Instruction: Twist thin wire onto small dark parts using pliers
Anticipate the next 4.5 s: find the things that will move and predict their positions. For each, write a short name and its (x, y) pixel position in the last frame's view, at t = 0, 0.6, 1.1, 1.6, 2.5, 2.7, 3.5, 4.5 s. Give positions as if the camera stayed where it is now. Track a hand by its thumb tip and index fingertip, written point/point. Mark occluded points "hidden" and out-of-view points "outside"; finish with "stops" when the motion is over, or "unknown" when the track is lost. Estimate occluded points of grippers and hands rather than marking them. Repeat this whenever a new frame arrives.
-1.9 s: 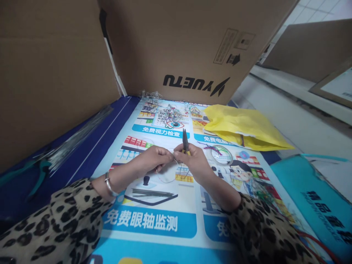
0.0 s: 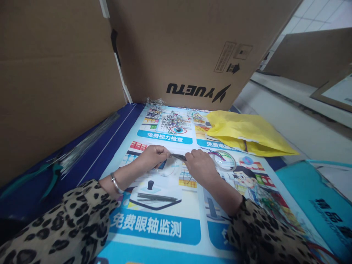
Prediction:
needle-nose pliers with yellow handles: (181, 158) (181, 157) (180, 157) (180, 157) (181, 157) (181, 157) (184, 150) (180, 150)
thin wire ring: (168, 164) (169, 163) (170, 164) (169, 164) (169, 164) (168, 164) (165, 167) (170, 170)
right hand: (188, 159)/(188, 160) (183, 161)/(187, 159) (186, 161)/(187, 160) (189, 160)/(188, 161) (186, 160)/(188, 160) (186, 161)/(188, 160) (178, 154)/(177, 152) (175, 155)/(176, 156)

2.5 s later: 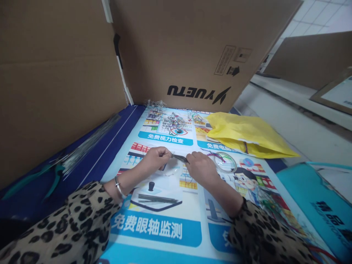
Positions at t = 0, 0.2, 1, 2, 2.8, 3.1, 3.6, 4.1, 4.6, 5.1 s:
needle-nose pliers with yellow handles: (182, 158) (182, 159) (185, 151) stops
right hand: (187, 162)/(189, 162) (187, 162)/(189, 162) (179, 155)/(178, 154) (176, 156)/(177, 158) (178, 155)/(178, 156) (176, 155)/(178, 154) (178, 156)/(178, 157) stops

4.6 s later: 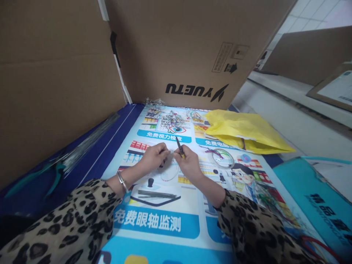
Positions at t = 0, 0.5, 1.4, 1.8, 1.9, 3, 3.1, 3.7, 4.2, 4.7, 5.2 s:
needle-nose pliers with yellow handles: (180, 148) (181, 148) (190, 144) (187, 145) (185, 146) (182, 146) (183, 145) (188, 143) (188, 143) (192, 140) (182, 151)
left hand: (170, 152)/(166, 156) (171, 151)/(167, 155) (164, 144)/(160, 152) (169, 150)/(171, 148) (169, 149)/(172, 149) (168, 152)/(167, 156) (168, 152)/(167, 156) (173, 154)/(171, 157) stops
right hand: (176, 153)/(177, 155) (176, 153)/(178, 154) (180, 148)/(182, 150) (179, 149)/(181, 151) (178, 150)/(179, 151) (176, 149)/(176, 151) (176, 149)/(177, 151) (179, 147)/(180, 149) (178, 147)/(179, 149) (185, 149)/(187, 150) (180, 157)/(181, 157)

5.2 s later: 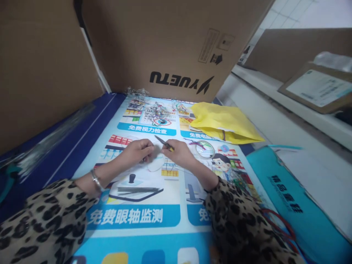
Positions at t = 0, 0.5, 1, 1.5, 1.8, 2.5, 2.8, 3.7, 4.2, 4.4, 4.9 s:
needle-nose pliers with yellow handles: (166, 144) (161, 150) (138, 190) (138, 190) (146, 180) (151, 176) (150, 176) (150, 169) (170, 139) (169, 140) (164, 146)
thin wire ring: (155, 159) (153, 158) (155, 148) (155, 150) (155, 151) (155, 151) (155, 153) (153, 151) (152, 162) stops
short thin green wire: hidden hidden hidden hidden hidden (140, 176) (139, 175) (142, 167) (162, 151) hidden hidden
left hand: (155, 148)/(152, 152) (155, 147)/(150, 151) (154, 147)/(152, 151) (153, 146)/(152, 152) (153, 147)/(153, 150) (152, 148)/(153, 150) (152, 149)/(153, 151) (151, 146)/(152, 144) (152, 145)/(156, 143) (154, 152)/(157, 151) (155, 154)/(156, 153)
right hand: (163, 151)/(165, 151) (155, 155)/(157, 156) (144, 195)/(149, 188) (147, 188)/(148, 188) (146, 184)/(150, 187) (150, 182)/(144, 184) (150, 183)/(146, 187) (153, 175)/(148, 178) (165, 150)/(164, 146) (164, 151)/(161, 148) (164, 158)/(160, 156)

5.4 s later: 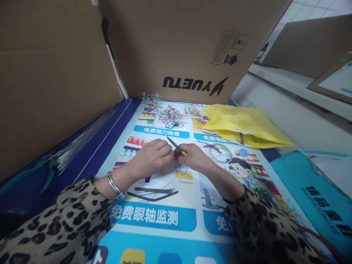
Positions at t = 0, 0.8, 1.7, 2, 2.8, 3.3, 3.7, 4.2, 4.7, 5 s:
needle-nose pliers with yellow handles: (178, 147) (180, 146) (182, 142) (184, 140) (185, 141) (187, 141) stops
left hand: (170, 156)/(171, 155) (168, 154)/(168, 154) (165, 146)/(169, 148) (166, 145)/(169, 147) stops
right hand: (180, 159)/(175, 158) (179, 156)/(176, 156) (174, 154)/(175, 151) (173, 151)/(175, 150) (172, 151)/(174, 148) (174, 149)/(176, 148) stops

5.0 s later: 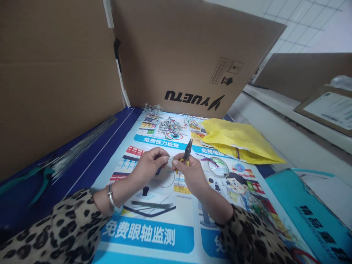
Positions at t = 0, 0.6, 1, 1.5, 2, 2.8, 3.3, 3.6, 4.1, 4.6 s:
short thin green wire: hidden hidden hidden hidden hidden hidden (177, 169) (174, 169) (178, 174) (174, 177)

